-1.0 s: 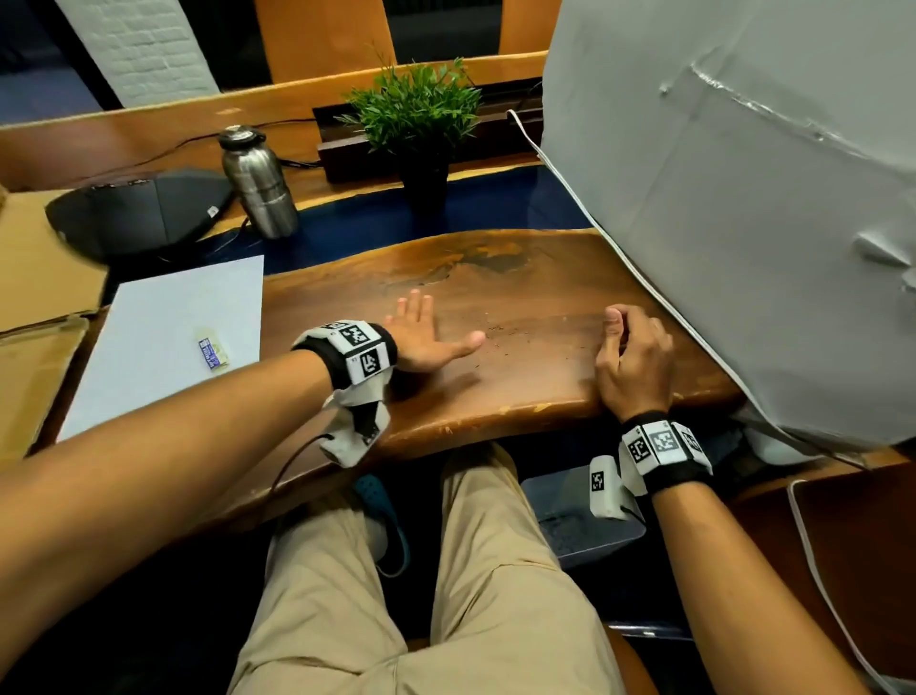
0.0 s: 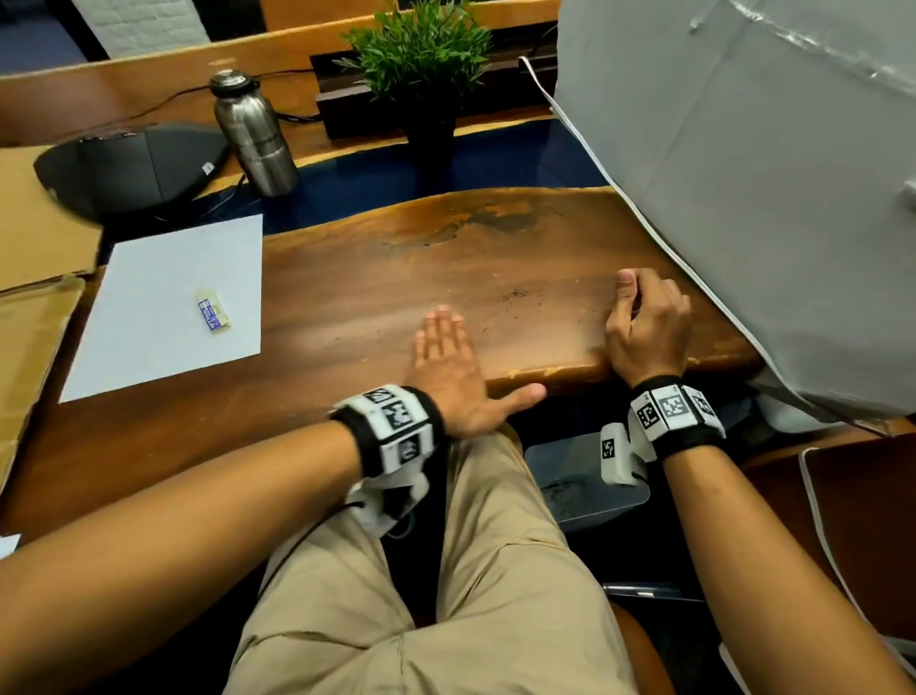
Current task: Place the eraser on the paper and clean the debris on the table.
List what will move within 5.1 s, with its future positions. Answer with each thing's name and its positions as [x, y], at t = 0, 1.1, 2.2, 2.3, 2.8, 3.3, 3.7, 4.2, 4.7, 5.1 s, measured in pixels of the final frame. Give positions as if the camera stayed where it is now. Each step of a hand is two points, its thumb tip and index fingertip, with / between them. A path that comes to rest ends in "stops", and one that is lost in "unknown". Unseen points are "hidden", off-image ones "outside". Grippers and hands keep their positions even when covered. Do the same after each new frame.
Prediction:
small white plastic bin: [578, 481] [578, 481] [578, 481] [578, 481] [584, 474] [582, 473] [593, 469] [586, 462] [598, 471] [596, 471]
dark eraser crumbs: [515, 295] [515, 295] [515, 295] [515, 295] [515, 295] [515, 295] [515, 295] [552, 322] [586, 346] [592, 345]
left hand: [545, 386]/[460, 317] [532, 317]/[488, 265] [498, 344]/[498, 270] [497, 343]/[500, 271] [488, 342]/[493, 273] [462, 347]/[472, 273] [528, 330]/[502, 271] [596, 412]/[589, 328] [597, 438]/[573, 344] [585, 390]/[540, 317]
right hand: [632, 274]/[623, 285] [640, 270]/[627, 284] [567, 424]/[564, 410] [556, 489]/[554, 473] [569, 495]/[568, 482] [586, 496]/[573, 485] [587, 499]/[577, 483] [580, 478]/[573, 467] [591, 480]/[579, 466] [590, 479]/[582, 463]

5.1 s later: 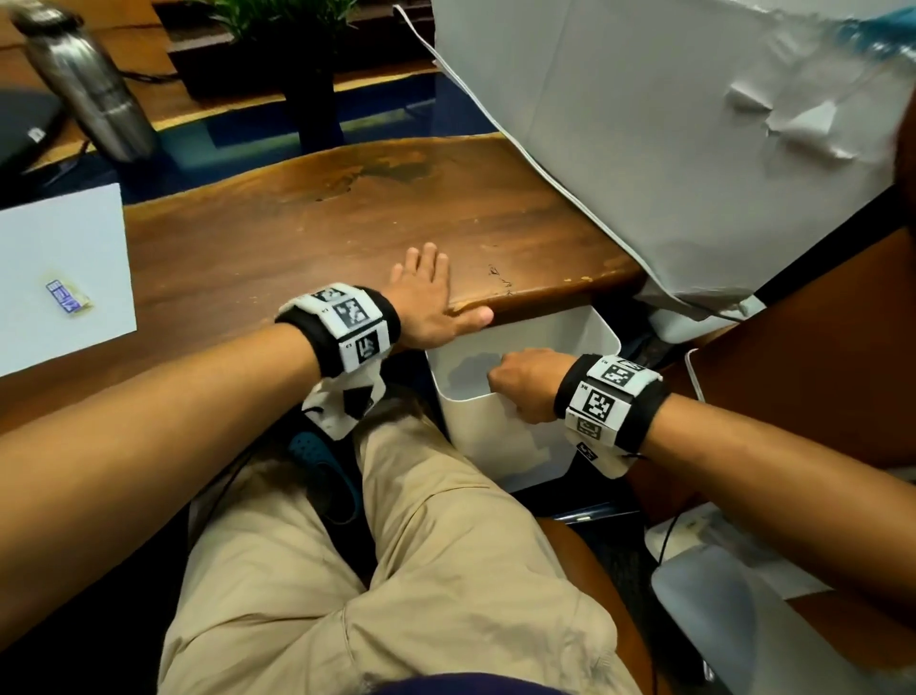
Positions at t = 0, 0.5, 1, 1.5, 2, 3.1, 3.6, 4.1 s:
left hand: [493, 315]/[444, 256] [502, 263]/[472, 216] [540, 330]/[544, 283] [516, 347]/[473, 279] [530, 360]/[511, 297] [539, 347]/[539, 303] [537, 356]/[557, 330] [439, 317]/[460, 256]
right hand: [512, 403]/[504, 392] [516, 402]/[507, 390] [519, 406]/[500, 385] [518, 405]/[506, 390] [515, 396]/[506, 382] [525, 402]/[505, 377] [523, 403]/[503, 371] [522, 416]/[509, 402]

